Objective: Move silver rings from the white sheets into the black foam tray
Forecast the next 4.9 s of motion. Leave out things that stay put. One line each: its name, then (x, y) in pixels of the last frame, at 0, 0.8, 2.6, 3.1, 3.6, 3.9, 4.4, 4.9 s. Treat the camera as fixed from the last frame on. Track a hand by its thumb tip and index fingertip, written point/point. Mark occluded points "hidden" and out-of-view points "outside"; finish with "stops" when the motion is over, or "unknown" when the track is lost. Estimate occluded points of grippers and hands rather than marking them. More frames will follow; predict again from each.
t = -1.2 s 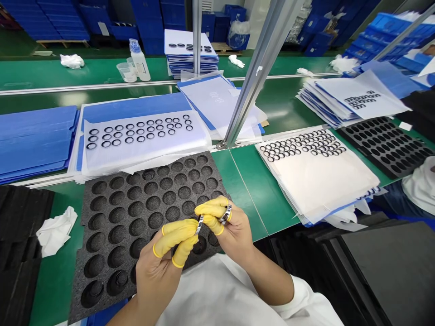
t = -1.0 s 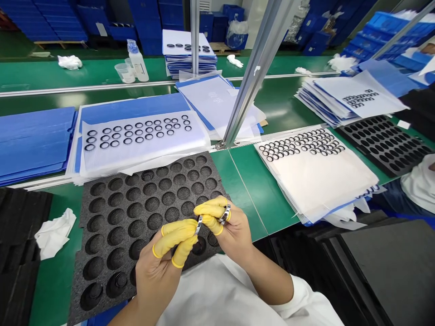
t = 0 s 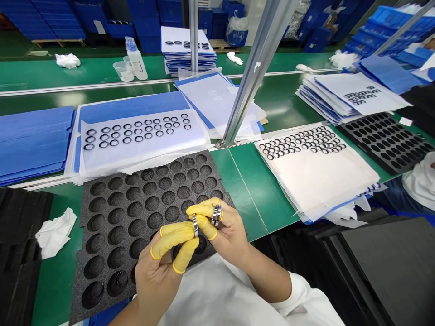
silver ring: (196, 226) (196, 228) (281, 171) (275, 163) stops
silver ring: (218, 216) (220, 219) hidden (254, 186) (207, 210) (200, 219) (188, 227) (186, 229)
silver ring: (215, 216) (217, 219) hidden (250, 186) (205, 212) (198, 221) (187, 229) (183, 230)
right hand: (195, 216)/(181, 213) (197, 218)/(184, 213) (277, 176)/(278, 172) (247, 186)/(242, 203) (210, 210)/(204, 218) (203, 224)/(196, 229) (186, 239)/(183, 227) (188, 242)/(176, 236)

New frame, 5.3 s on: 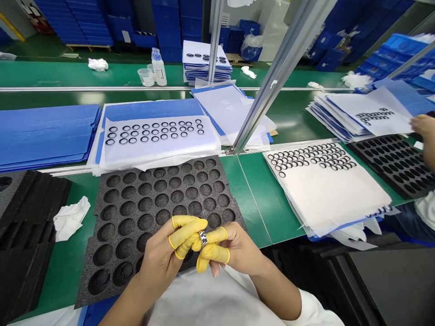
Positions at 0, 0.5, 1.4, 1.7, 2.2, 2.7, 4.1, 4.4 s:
silver ring: (205, 238) (203, 235) (207, 235) (206, 236) (206, 235) (206, 234) (306, 175) (301, 173)
left hand: (189, 238)/(205, 221) (197, 249)/(198, 221) (197, 251)/(195, 223) (197, 250)/(195, 222) (193, 248)/(194, 222) (193, 245)/(194, 222) unknown
right hand: (202, 251)/(192, 260) (196, 249)/(185, 244) (203, 246)/(189, 245) (204, 246)/(186, 245) (204, 246)/(187, 243) (202, 245)/(185, 241) (287, 183)/(293, 180) (281, 176)/(281, 174)

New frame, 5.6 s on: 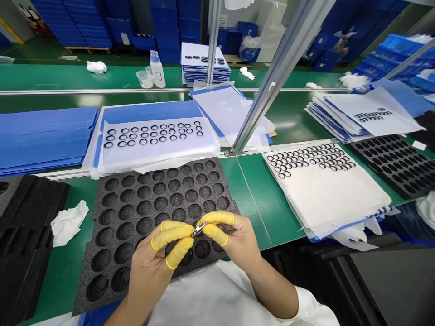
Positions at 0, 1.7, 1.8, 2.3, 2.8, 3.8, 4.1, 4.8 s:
stack of silver rings: hidden hidden hidden hidden (204, 130) (191, 134) (189, 132) (178, 138)

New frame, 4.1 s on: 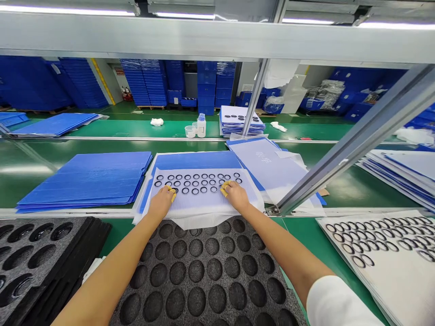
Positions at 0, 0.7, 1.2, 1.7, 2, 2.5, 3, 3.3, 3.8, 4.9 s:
stack of silver rings: (224, 187) (215, 195) (222, 288) outside outside outside outside outside outside outside
left hand: (175, 195)/(173, 189) (186, 201)/(185, 203) (219, 295)/(215, 296) outside/(224, 299) outside/(224, 310) outside outside outside outside outside
right hand: (219, 192)/(220, 187) (212, 194)/(211, 195) (233, 280)/(223, 297) outside outside outside outside outside outside outside

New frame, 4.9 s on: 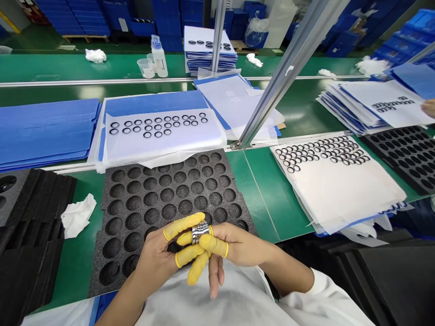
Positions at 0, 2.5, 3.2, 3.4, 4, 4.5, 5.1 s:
stack of silver rings: (200, 232) (96, 317) (200, 325) outside outside (209, 300) (204, 299)
left hand: (200, 247)/(199, 219) outside/(125, 281) outside/(210, 316) outside outside outside/(206, 294) outside/(199, 264)

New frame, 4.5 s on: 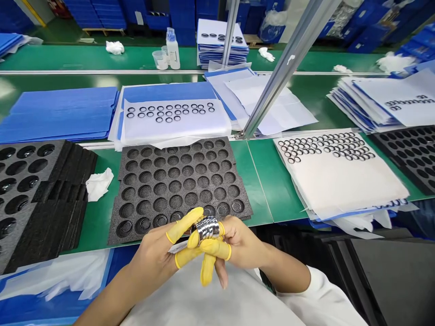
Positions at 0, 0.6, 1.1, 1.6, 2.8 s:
stack of silver rings: (208, 228) (205, 229) (199, 229) (201, 228) (202, 222)
left hand: (197, 246)/(206, 225) (203, 250)/(202, 202) (202, 239)/(204, 207) (201, 239)/(205, 207) (200, 233)/(202, 213)
right hand: (203, 247)/(184, 261) (203, 243)/(186, 251) (195, 240)/(198, 249) (199, 234)/(191, 249) (201, 228)/(194, 252)

